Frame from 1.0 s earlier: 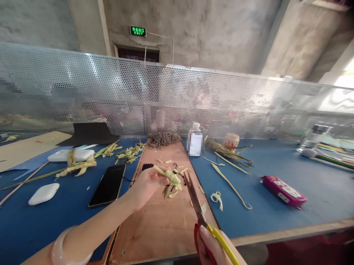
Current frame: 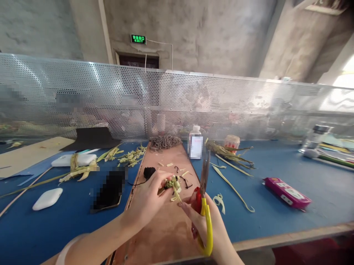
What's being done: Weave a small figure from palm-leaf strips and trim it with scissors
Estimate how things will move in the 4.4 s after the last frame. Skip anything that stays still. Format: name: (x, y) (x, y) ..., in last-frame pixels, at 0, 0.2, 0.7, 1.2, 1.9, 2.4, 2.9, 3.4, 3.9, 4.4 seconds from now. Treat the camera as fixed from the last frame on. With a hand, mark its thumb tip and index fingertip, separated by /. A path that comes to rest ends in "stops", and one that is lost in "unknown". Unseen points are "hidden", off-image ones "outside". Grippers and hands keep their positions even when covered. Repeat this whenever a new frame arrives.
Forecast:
woven palm-leaf figure: (173, 183) (176, 181) (178, 180) (165, 164) (170, 172) (170, 172) (170, 171) (170, 171) (169, 168) (168, 169)
red and yellow scissors: (202, 197) (209, 193) (202, 198) (205, 192) (195, 202) (195, 203) (192, 205) (192, 204) (197, 200) (190, 203)
left hand: (172, 189)/(173, 177) (175, 188)/(168, 167) (177, 185)/(177, 180) (163, 171)/(163, 168) (170, 180)/(169, 170) (171, 181)/(167, 173) (170, 181)/(166, 173) (170, 179)/(168, 171) (167, 176)/(164, 169) (168, 177)/(164, 173)
right hand: (181, 201)/(188, 203) (188, 196)/(195, 199) (191, 198)/(196, 199) (195, 194)/(202, 204) (186, 204)/(194, 213) (185, 204)/(192, 218) (184, 202)/(193, 228) (187, 203)/(202, 240) (192, 201)/(199, 235) (181, 206)/(187, 220)

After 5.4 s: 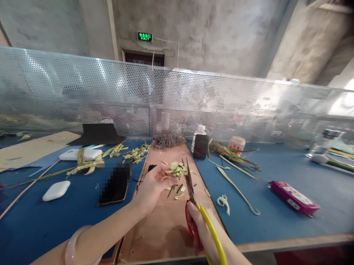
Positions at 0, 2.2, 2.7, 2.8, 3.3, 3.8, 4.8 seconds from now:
right hand: (187, 199)/(191, 232) (184, 205)/(186, 221) (186, 206)/(191, 223) (186, 205)/(191, 223) (183, 203)/(183, 227) (182, 204)/(183, 230) (189, 204)/(194, 225)

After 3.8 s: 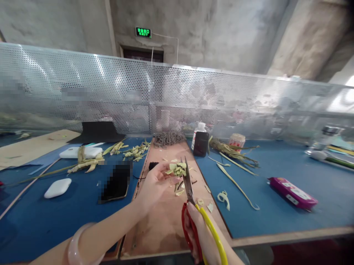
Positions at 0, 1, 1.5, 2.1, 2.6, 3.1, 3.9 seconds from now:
woven palm-leaf figure: (177, 169) (178, 165) (179, 167) (179, 169) (178, 169) (171, 168) (190, 187)
red and yellow scissors: (191, 202) (198, 199) (195, 201) (194, 201) (193, 202) (199, 194) (210, 191)
left hand: (181, 178)/(176, 167) (177, 173)/(175, 165) (180, 176)/(178, 165) (181, 178)/(179, 167) (181, 178)/(178, 168) (180, 178)/(176, 161) (185, 182)/(185, 178)
right hand: (183, 200)/(184, 225) (190, 200)/(195, 220) (185, 203)/(189, 216) (184, 201)/(185, 221) (187, 199)/(185, 224) (196, 195)/(191, 211) (199, 194)/(196, 210)

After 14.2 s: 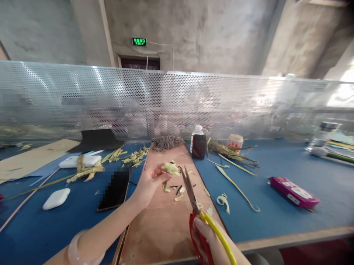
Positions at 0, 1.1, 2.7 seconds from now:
woven palm-leaf figure: (171, 169) (161, 144) (161, 149)
red and yellow scissors: (197, 211) (196, 166) (192, 183)
left hand: (171, 174)/(169, 166) (165, 148)/(164, 145) (164, 155)/(163, 152)
right hand: (195, 214)/(188, 221) (191, 170)/(195, 173) (189, 188)/(195, 192)

